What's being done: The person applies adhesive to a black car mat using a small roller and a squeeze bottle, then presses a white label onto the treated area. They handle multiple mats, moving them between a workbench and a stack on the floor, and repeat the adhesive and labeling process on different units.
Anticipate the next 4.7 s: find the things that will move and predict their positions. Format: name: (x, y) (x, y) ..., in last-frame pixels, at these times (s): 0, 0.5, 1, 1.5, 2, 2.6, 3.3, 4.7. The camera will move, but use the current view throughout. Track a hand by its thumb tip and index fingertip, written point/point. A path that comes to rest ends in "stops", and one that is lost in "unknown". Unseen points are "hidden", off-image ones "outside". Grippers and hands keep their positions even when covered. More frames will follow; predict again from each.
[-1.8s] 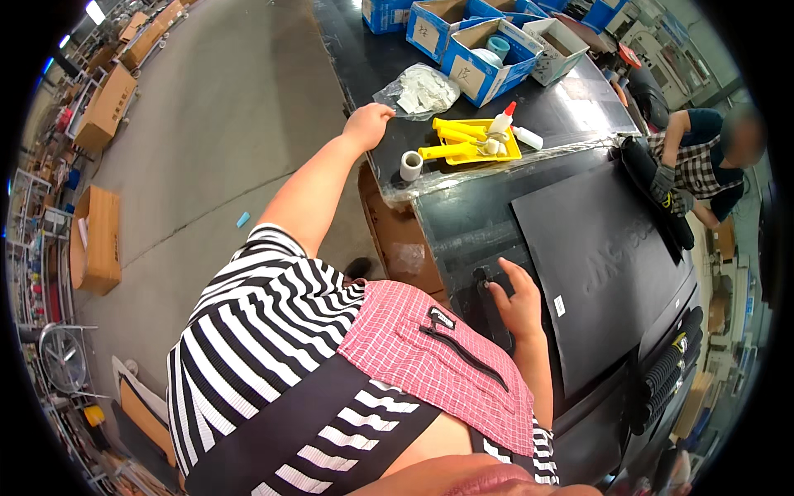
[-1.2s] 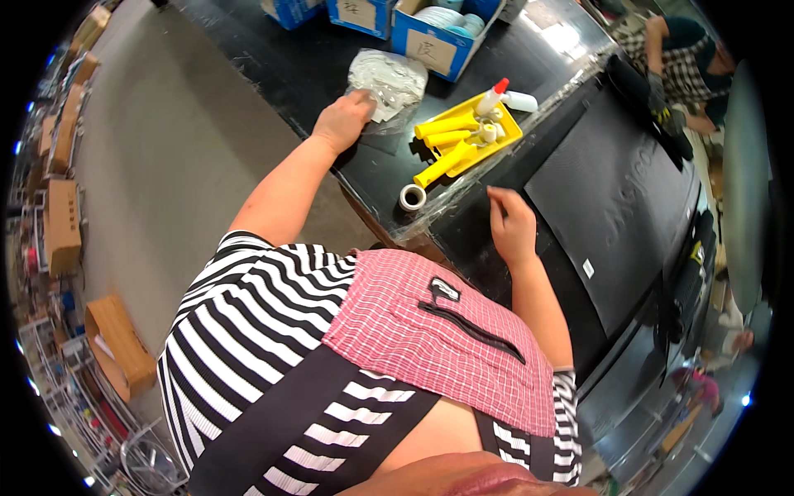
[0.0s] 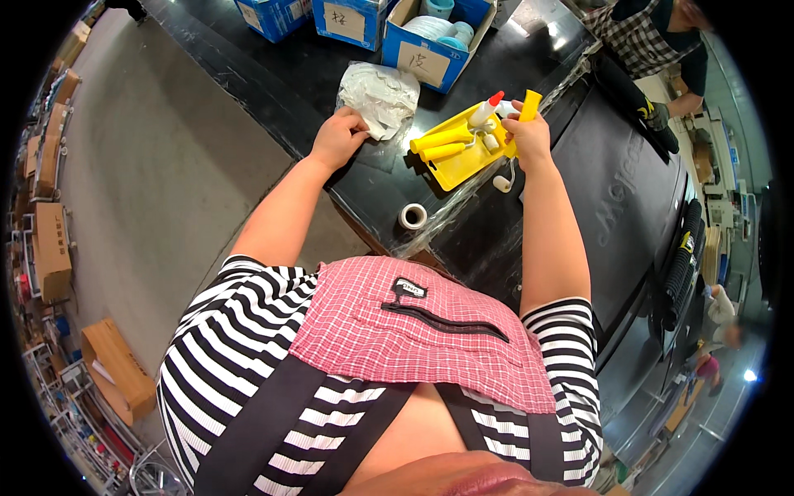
small yellow-handled roller: (519, 134) (511, 174) (499, 204) stops
white squeeze bottle of adhesive: (483, 114) (483, 114) (510, 135) (491, 192) (516, 241) (536, 285) (530, 274) (530, 272)
red bottle cap: (496, 98) (496, 98) (521, 105) (499, 163) (465, 158) (458, 160) stops
left hand: (365, 134)/(365, 128) (443, 111)/(443, 103) (527, 113)/(531, 117) (501, 152)/(508, 161) (463, 173)/(462, 159) (344, 142)/(341, 138) (399, 171)/(393, 161) (572, 102)/(565, 84)
right hand: (503, 120)/(510, 104) (516, 143)/(509, 149) (506, 156)/(519, 136) (470, 198)/(470, 187) (504, 237)/(508, 228) (526, 276)/(535, 271) (517, 265)/(526, 263) (517, 264)/(524, 260)

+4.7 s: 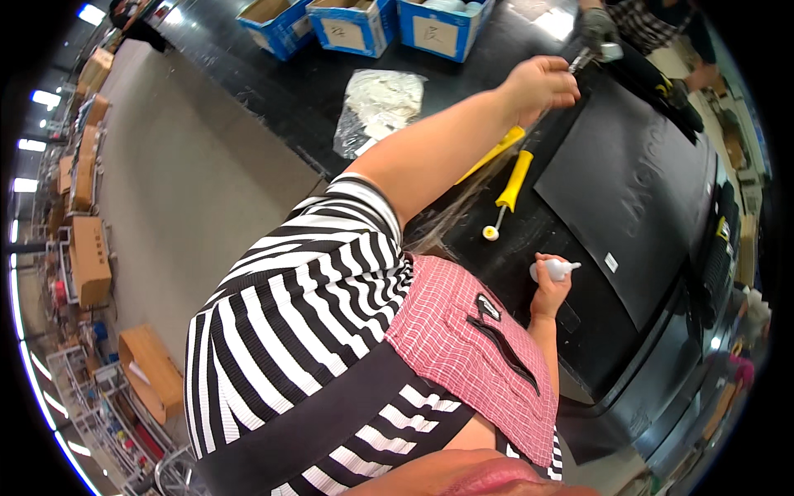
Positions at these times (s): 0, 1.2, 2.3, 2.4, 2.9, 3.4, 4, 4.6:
clear plastic bag of white labels: (380, 109) (389, 106) (597, 294) (594, 293) (584, 288) stops
small yellow-handled roller: (510, 193) (510, 193) (510, 193) (510, 193) (511, 187) (548, 201) (616, 359) (602, 344)
white squeeze bottle of adhesive: (553, 269) (525, 234) (596, 387) (599, 387) (604, 386) (607, 403) (627, 425) (650, 380)
small white printed label: hidden hidden hidden hidden (518, 211) (554, 218) (605, 363) (598, 352)
left hand: (572, 81)/(566, 65) (368, 129)/(369, 128) (596, 279)/(592, 278) (594, 288)/(589, 286) (515, 213)/(508, 205) (551, 217)/(547, 212) (605, 359)/(607, 359) (594, 351)/(598, 349)
right hand: (539, 261)/(547, 257) (523, 235)/(523, 228) (589, 389)/(601, 381) (592, 393)/(603, 384) (604, 396)/(608, 376) (609, 415)/(610, 391) (637, 427)/(634, 420) (653, 376)/(650, 371)

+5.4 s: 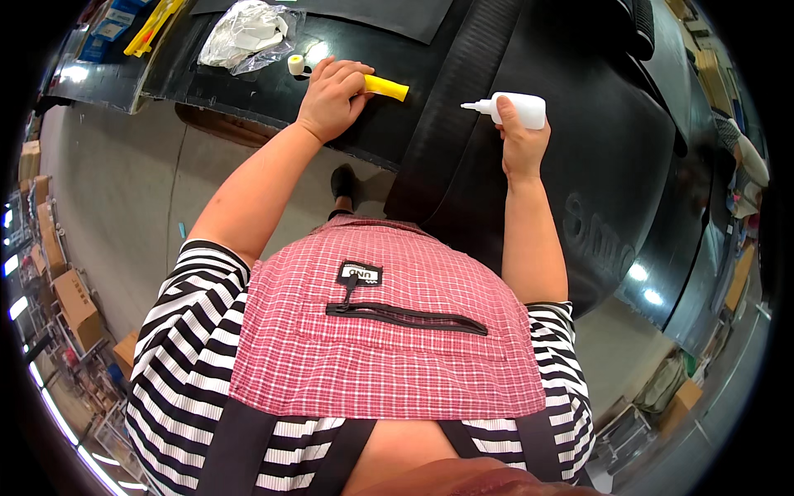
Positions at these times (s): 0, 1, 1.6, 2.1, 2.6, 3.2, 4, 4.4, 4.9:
white squeeze bottle of adhesive: (514, 110) (497, 107) (495, 114) (501, 120) (505, 117) (505, 125) (504, 113) (509, 119) (494, 126)
right hand: (500, 98)/(504, 100) (480, 97)/(486, 97) (477, 106)/(483, 104) (483, 110)/(488, 110) (489, 105)/(493, 106) (488, 117)/(492, 116) (491, 100)/(495, 101) (495, 105)/(500, 106) (481, 113)/(485, 114)

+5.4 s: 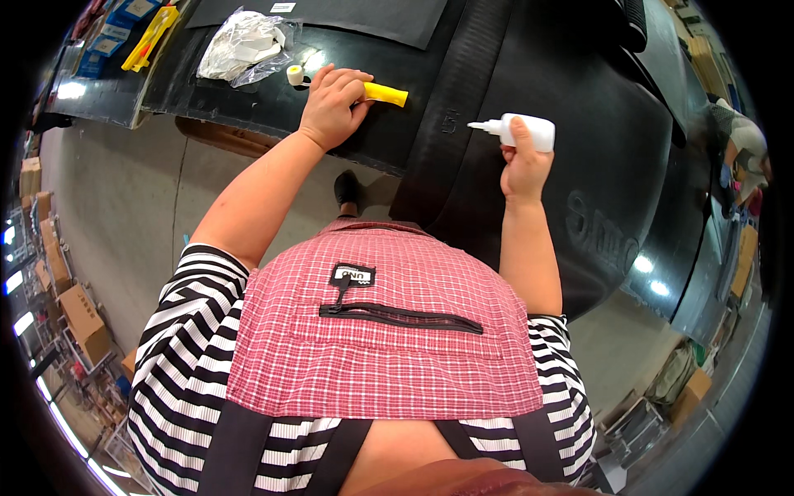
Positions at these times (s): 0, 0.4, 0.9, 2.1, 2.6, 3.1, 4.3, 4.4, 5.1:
white squeeze bottle of adhesive: (522, 131) (543, 137) (537, 143) (551, 145) (548, 146) (544, 156) (548, 142) (542, 142) (554, 153)
right hand: (514, 119)/(513, 122) (532, 124)/(534, 126) (524, 131)/(526, 131) (540, 131)/(541, 133) (535, 131)/(537, 133) (530, 144)/(532, 144) (534, 127)/(538, 128) (530, 128)/(533, 129) (551, 138)/(540, 137)

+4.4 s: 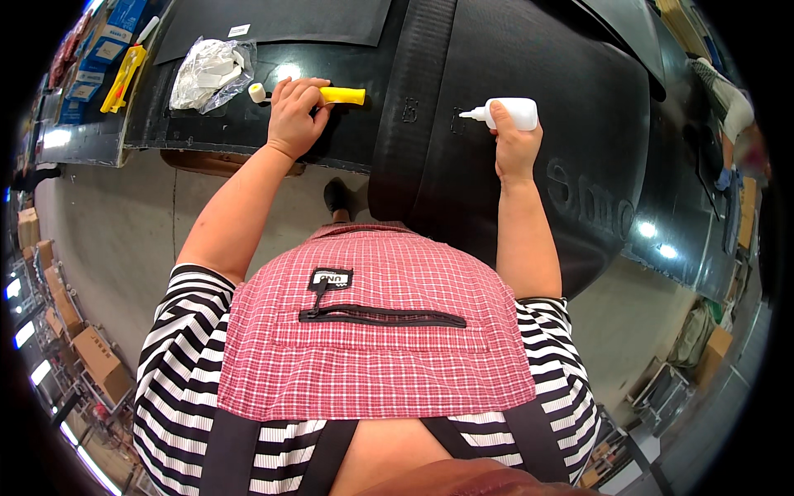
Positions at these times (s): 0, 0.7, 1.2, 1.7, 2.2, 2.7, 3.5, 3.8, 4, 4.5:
small yellow-handled roller: (314, 95) (313, 96) (287, 96) (277, 120) (277, 120) (277, 120) (278, 132) (362, 91) (408, 87) (409, 81)
white squeeze bottle of adhesive: (507, 114) (519, 122) (333, 55) (307, 71) (295, 75) (305, 73) stops
small white printed label: hidden hidden hidden (292, 167) (288, 150) (269, 138) (263, 121) (336, 160) (387, 153) (409, 134)
left hand: (327, 103)/(319, 102) (326, 104)/(319, 103) (332, 107)/(338, 90) (289, 171)/(279, 170) (288, 154)/(277, 153) (270, 143)/(259, 147) (266, 126)/(262, 123) (325, 160)/(328, 160) (377, 152)/(383, 153) (401, 139)/(399, 119)
right hand: (494, 103)/(499, 104) (515, 108)/(505, 110) (351, 42)/(323, 58) (333, 66)/(311, 73) (306, 87)/(320, 75) (315, 83)/(312, 66) (314, 152)/(320, 135) (384, 141)/(377, 129) (404, 141)/(404, 132) (417, 128)/(424, 122)

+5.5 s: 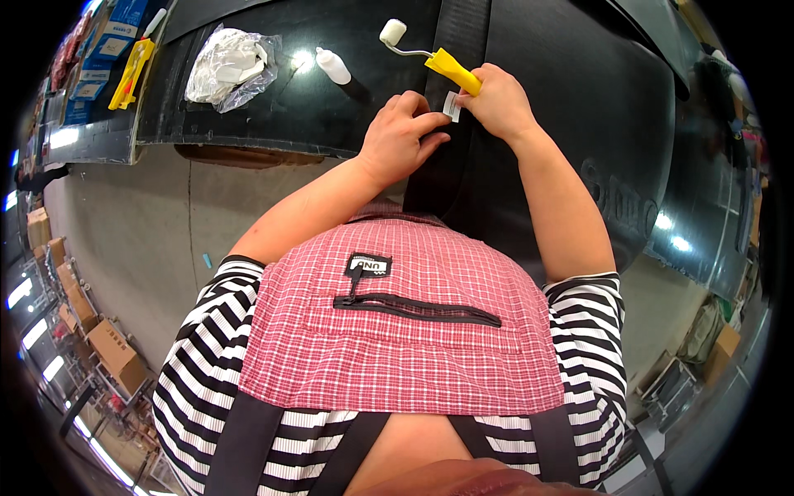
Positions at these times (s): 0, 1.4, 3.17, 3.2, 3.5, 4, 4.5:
small yellow-handled roller: (444, 64) (473, 149) (451, 129) (454, 124) (456, 143) (444, 160) (451, 165)
left hand: (441, 137)/(445, 122) (437, 152)/(440, 130) (432, 154)/(437, 140) stops
right hand: (459, 96)/(468, 87) (470, 190)/(487, 145) (468, 158)/(476, 129) (470, 156)/(478, 127) (468, 178)/(478, 144) (454, 194)/(466, 162) (466, 203)/(478, 166)

